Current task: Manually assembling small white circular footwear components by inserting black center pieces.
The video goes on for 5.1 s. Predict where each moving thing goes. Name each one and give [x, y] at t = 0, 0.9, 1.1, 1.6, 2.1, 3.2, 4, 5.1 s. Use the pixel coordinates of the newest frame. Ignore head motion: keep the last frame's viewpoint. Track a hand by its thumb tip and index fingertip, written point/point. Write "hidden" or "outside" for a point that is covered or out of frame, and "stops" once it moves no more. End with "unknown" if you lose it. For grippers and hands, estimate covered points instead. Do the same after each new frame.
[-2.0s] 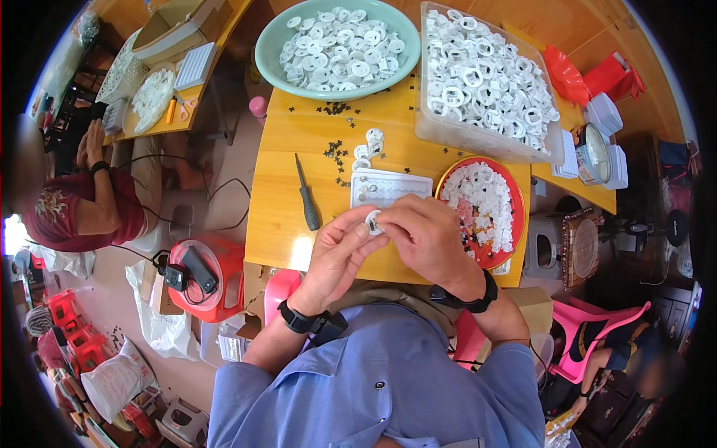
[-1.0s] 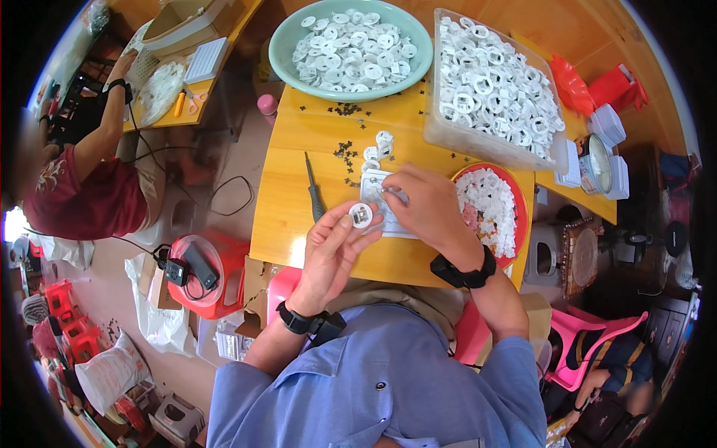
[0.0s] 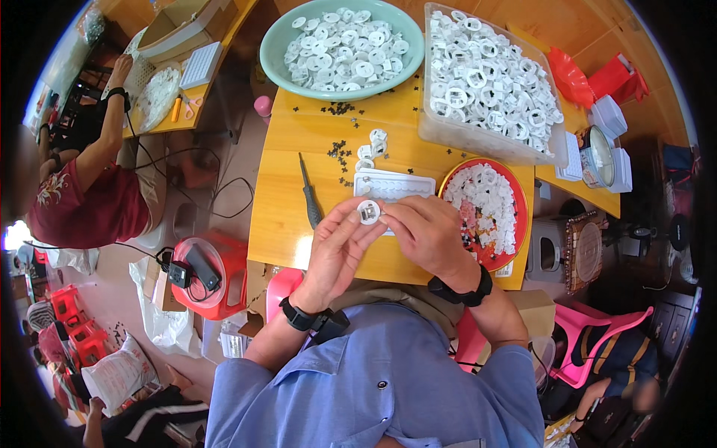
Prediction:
white round plastic housing: [369, 212] [388, 215] [385, 213] [391, 213] [388, 221] [397, 218] [417, 214] [410, 214]
left hand: [354, 213]/[365, 199] [373, 212]/[388, 201] [372, 211]/[388, 200] [379, 213]/[392, 201] [377, 218]/[388, 210] [385, 213]/[401, 203] [401, 209]/[418, 199] [408, 215]/[407, 204]
right hand: [388, 218]/[388, 209] [403, 220]/[403, 212] [404, 221]/[401, 214] [402, 214]/[405, 212] [398, 219]/[401, 213] [482, 226]/[483, 220] [432, 212]/[430, 206] [423, 216]/[422, 207]

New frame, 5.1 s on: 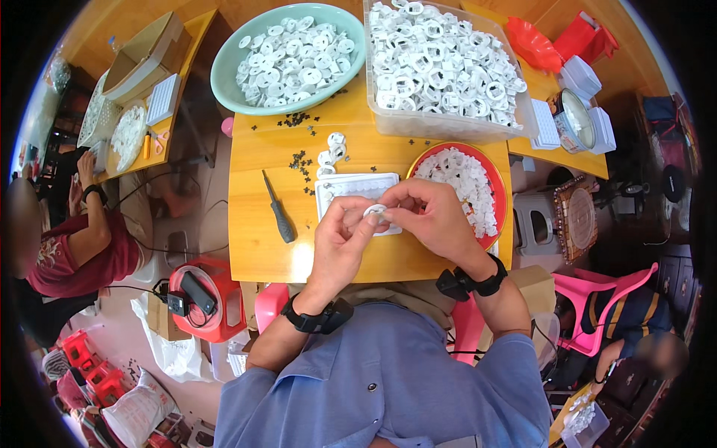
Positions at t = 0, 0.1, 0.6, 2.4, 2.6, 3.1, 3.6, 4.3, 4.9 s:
white round plastic housing: [375, 213] [375, 212] [378, 206] [361, 206] [364, 208] [353, 199] [351, 205] [339, 205] hidden
left hand: [372, 215]/[371, 203] [373, 216]/[370, 204] [365, 209]/[373, 193] [352, 213]/[354, 190] [357, 214]/[359, 190] [351, 214]/[348, 182] [345, 215]/[346, 190] [335, 215]/[335, 192] [328, 234]/[334, 201]
right hand: [389, 213]/[387, 204] [387, 212]/[386, 205] [387, 205]/[385, 197] [371, 208]/[362, 193] [376, 213]/[366, 197] [369, 217]/[367, 197] [360, 220]/[359, 210] [350, 220]/[343, 212] [347, 196]/[341, 187]

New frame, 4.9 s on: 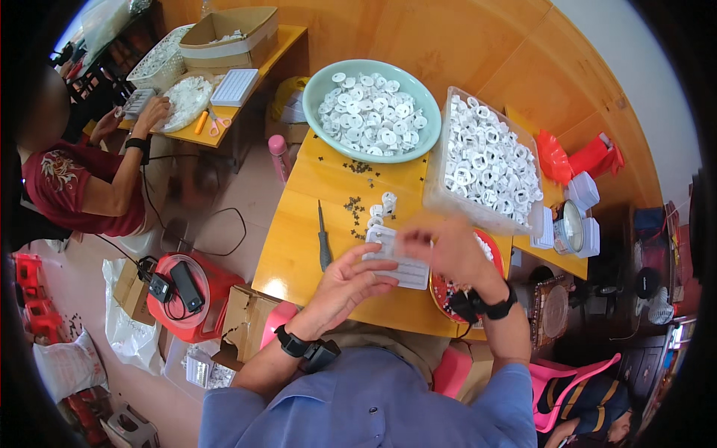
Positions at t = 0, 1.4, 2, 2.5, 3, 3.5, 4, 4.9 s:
white round plastic housing: [374, 223] [377, 289] [357, 276] [358, 270] [369, 270] [372, 271] [370, 280] [364, 265]
left hand: [373, 275]/[380, 250] [361, 282]/[376, 270] [344, 277]/[356, 264] [344, 270]/[356, 259] [354, 271]/[366, 259] [360, 271]/[371, 261] [361, 278]/[371, 269] [350, 265]/[362, 255]
right hand: [406, 249]/[402, 240] [384, 282]/[384, 281] [380, 252]/[377, 247] [382, 252]/[382, 249] [382, 275]/[382, 268] [385, 274]/[383, 271] [385, 273]/[384, 269] [388, 247]/[390, 243]

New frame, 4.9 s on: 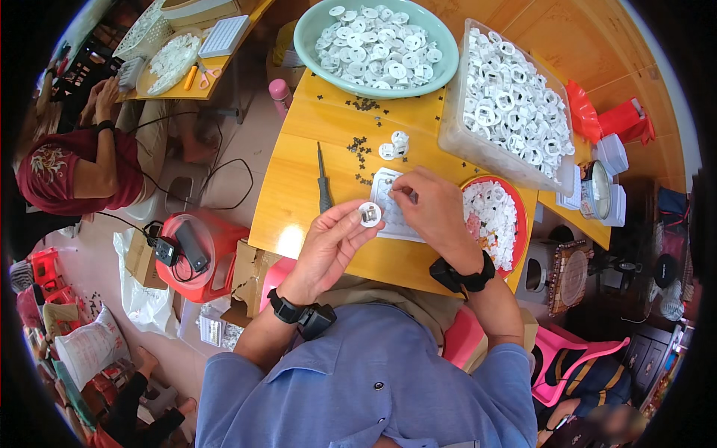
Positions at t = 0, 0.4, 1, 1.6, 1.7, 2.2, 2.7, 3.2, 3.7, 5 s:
white round plastic housing: [370, 214] [376, 213] [379, 214] [381, 216] [382, 216] [385, 217] [377, 219] [391, 214] [388, 213] [418, 225]
left hand: [354, 213]/[368, 202] [360, 212]/[375, 200] [368, 214]/[378, 201] [371, 214]/[381, 202] [372, 214]/[382, 202] [382, 218]/[388, 204] [382, 219]/[386, 210] [381, 214]/[393, 199] [375, 210]/[389, 198] [406, 221]/[421, 212]
right hand: [398, 193]/[401, 188] [394, 219]/[391, 212] [393, 213]/[393, 212] [392, 215]/[394, 210] [393, 214]/[395, 208] [400, 214]/[396, 207] [481, 226]/[481, 219] [471, 227]/[472, 217] [468, 223]/[465, 214] [431, 227]/[429, 221]

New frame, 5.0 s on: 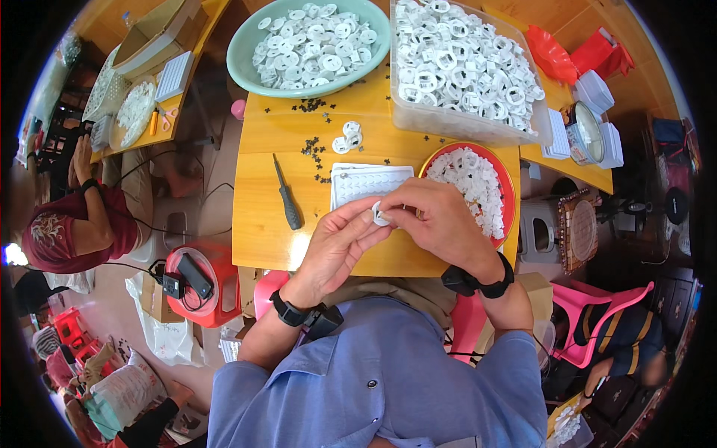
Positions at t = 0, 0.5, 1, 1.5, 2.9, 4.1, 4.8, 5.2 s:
white round plastic housing: [381, 213] [380, 212] [381, 211] [383, 215] [368, 270] [338, 258] [352, 262] hidden
left hand: [367, 211]/[383, 198] [370, 211]/[381, 194] [378, 214]/[380, 200] [381, 212]/[384, 204] [360, 275]/[364, 242] [338, 264]/[341, 237] [339, 263]/[349, 222] [321, 234]/[330, 213]
right hand: [392, 212]/[390, 206] [390, 210]/[387, 201] [394, 213]/[392, 203] [393, 216]/[392, 207] [378, 278]/[376, 272] [351, 271]/[348, 269] [358, 264]/[348, 252] [366, 113]/[358, 102]

